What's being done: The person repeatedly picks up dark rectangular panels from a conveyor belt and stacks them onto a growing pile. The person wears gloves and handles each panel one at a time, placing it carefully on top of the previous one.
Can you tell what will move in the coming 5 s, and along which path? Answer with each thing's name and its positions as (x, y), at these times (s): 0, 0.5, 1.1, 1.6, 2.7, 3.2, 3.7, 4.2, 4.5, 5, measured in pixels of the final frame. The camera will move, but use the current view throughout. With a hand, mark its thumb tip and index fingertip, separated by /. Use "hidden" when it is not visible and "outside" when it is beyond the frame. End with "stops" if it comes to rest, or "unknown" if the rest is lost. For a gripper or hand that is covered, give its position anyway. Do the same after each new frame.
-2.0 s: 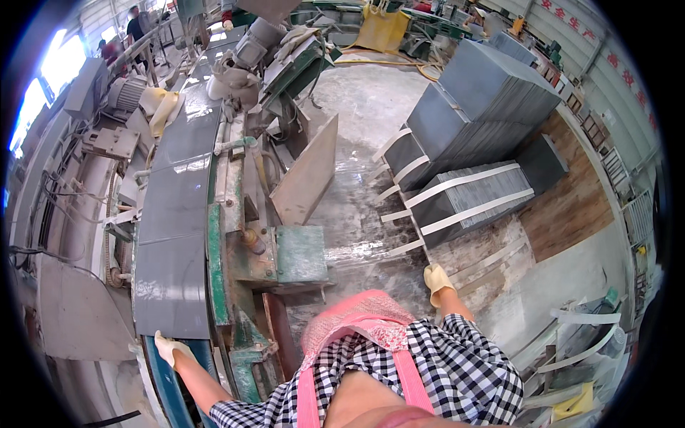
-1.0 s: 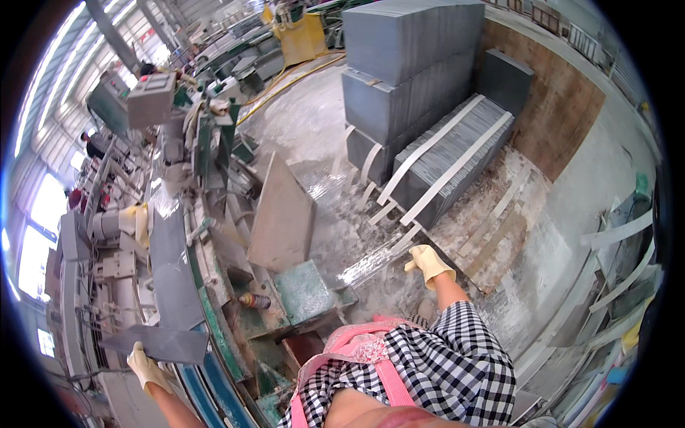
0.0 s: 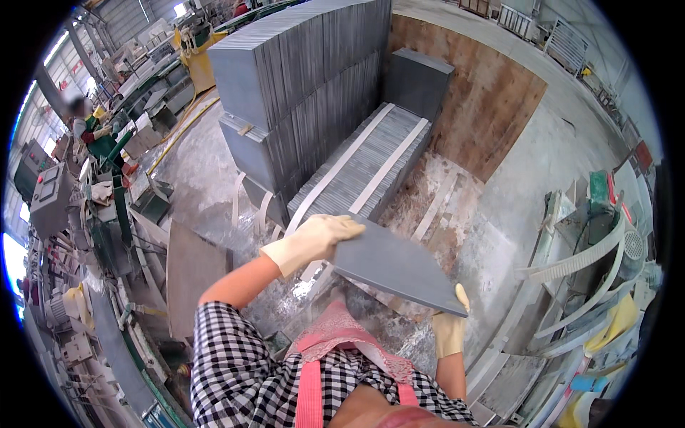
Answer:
dark gray rectangular panel: (394, 264) (358, 196) (381, 126) (395, 117) (414, 88) stops
left hand: (343, 245)/(362, 229) (310, 210)/(322, 203) (356, 124)/(363, 121) (377, 117)/(377, 117) (281, 226)/(290, 230) (251, 249)/(256, 252) (230, 317)/(235, 319) (219, 361)/(223, 359) (189, 371)/(192, 367) (176, 413)/(165, 413)
right hand: (462, 284)/(447, 281) (395, 186)/(389, 183) (417, 124)/(410, 125) (425, 117)/(425, 118) (435, 306)/(440, 303) (434, 210)/(435, 211) (409, 268)/(410, 269) (401, 286)/(399, 287) (385, 295)/(385, 294) (312, 316)/(315, 313)

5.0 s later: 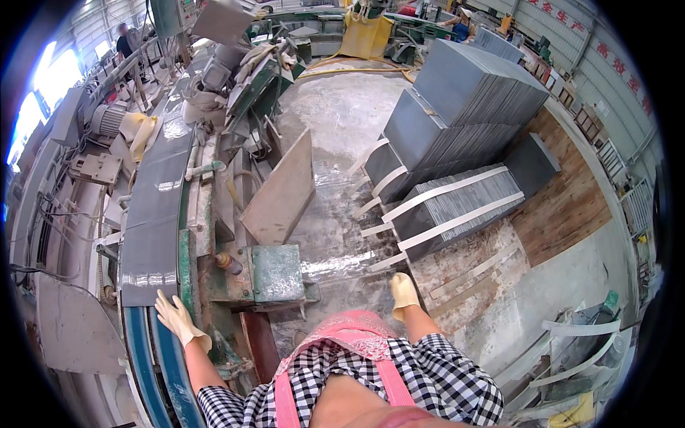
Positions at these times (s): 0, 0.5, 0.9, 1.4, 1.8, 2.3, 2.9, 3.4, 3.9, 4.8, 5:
right hand: (396, 279)/(395, 278) (387, 282)/(389, 278) (394, 290)/(395, 287) (403, 298)/(404, 296) stops

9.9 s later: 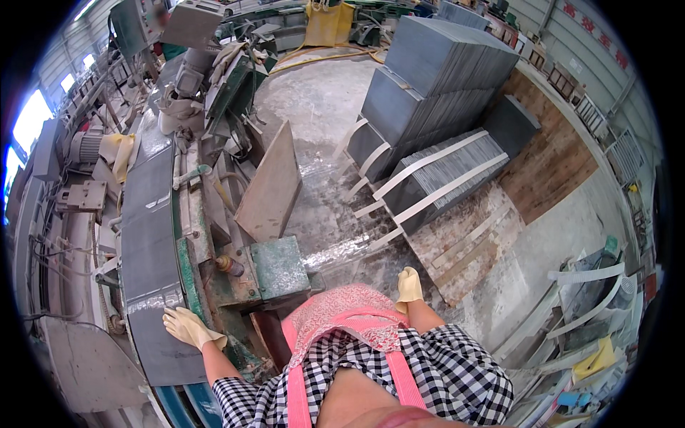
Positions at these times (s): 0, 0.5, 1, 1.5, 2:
dark gray rectangular panel: (164, 339) (164, 339) (131, 396) (132, 409) (111, 367)
left hand: (177, 305)/(168, 305) (181, 306)/(168, 307) (184, 391)/(187, 394) (179, 382)/(191, 389) (172, 389)/(179, 384)
right hand: (405, 272)/(406, 269) (409, 272)/(409, 277) (372, 254)/(370, 254) (333, 209)/(336, 216) (226, 245)/(225, 263)

